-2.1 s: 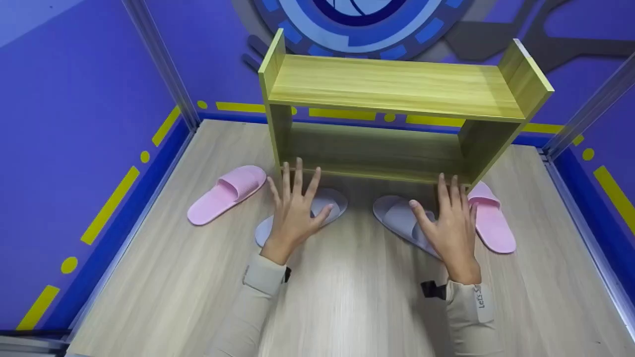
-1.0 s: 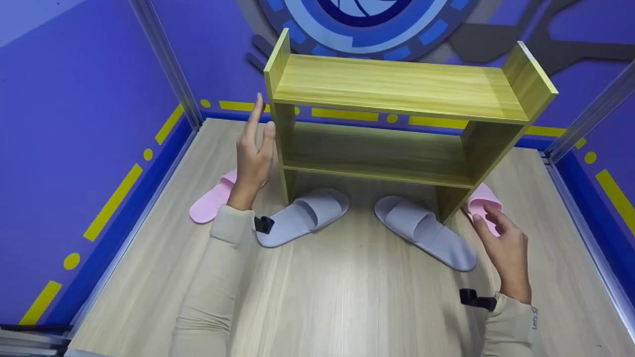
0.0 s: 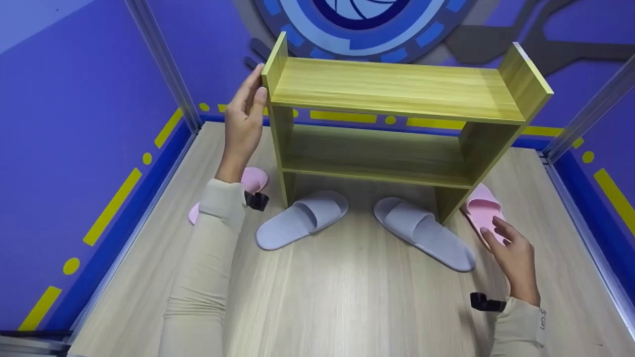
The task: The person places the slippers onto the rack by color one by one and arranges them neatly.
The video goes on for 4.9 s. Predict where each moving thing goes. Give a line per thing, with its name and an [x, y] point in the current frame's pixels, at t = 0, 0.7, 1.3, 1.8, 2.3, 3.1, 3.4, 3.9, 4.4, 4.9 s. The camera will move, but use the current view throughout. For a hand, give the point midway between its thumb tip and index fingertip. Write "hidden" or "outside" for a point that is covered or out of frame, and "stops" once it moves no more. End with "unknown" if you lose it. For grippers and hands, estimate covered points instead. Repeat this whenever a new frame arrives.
right hand: [491, 225] [495, 228] [496, 227] [500, 229] [499, 234] [497, 238] [497, 238] [498, 239] [500, 239] [507, 241]

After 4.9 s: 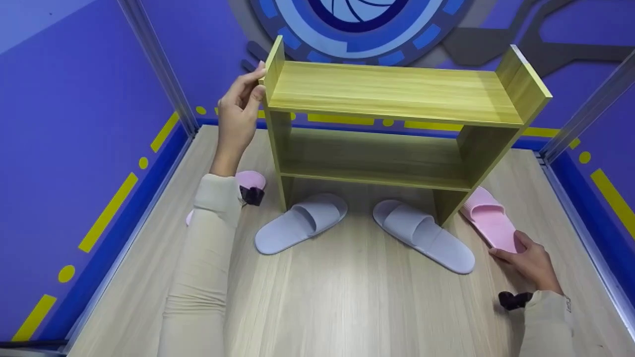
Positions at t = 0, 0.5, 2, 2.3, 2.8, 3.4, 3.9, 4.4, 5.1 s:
pink slipper: [491, 221] [494, 226] [514, 237] [515, 240] [514, 241] [512, 237] [506, 226] [493, 214] [477, 190]
right hand: [506, 242] [513, 247] [553, 260] [555, 259] [554, 258] [551, 253] [548, 242] [537, 230] [526, 210]

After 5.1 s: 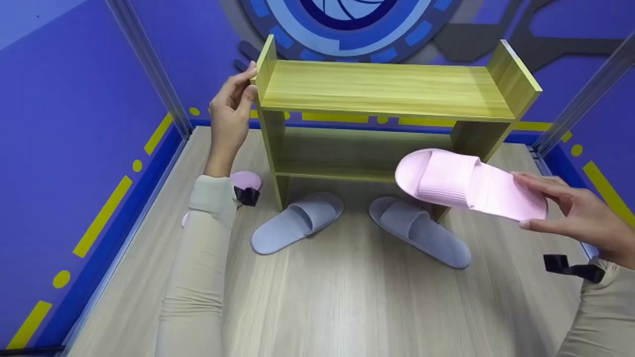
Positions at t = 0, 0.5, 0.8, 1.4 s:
pink slipper: [470, 184] [467, 169] [465, 161] [458, 154]
right hand: [519, 204] [518, 192] [518, 185] [516, 180]

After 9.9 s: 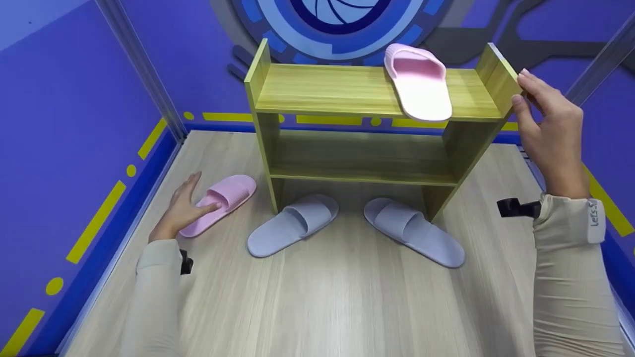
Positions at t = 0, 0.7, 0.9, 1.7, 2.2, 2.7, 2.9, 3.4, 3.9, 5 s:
pink slipper: [218, 204] [218, 204] [218, 204] [220, 204] [219, 205] [215, 209] [216, 209] [219, 215] [232, 217] [292, 204]
left hand: [214, 192] [203, 217] [205, 222] [205, 224] [203, 224] [196, 223] [195, 222] [195, 223] [208, 224] [260, 206]

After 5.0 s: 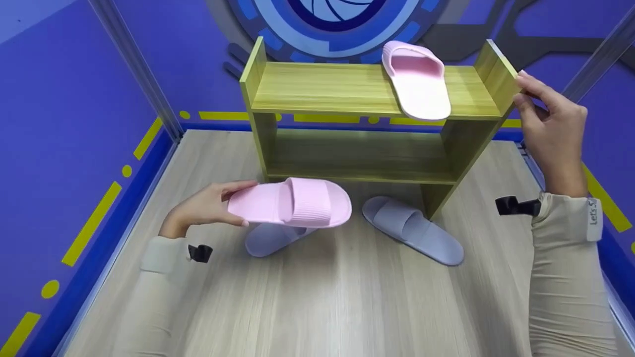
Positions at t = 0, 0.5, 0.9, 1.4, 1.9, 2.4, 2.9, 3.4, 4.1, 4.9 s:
pink slipper: [290, 204] [302, 193] [306, 182] [310, 164] [309, 144] [303, 128] [303, 111] [308, 107] stops
left hand: [258, 207] [265, 197] [269, 188] [271, 173] [266, 160] [263, 148] [267, 134] [275, 128] [283, 128] [277, 128]

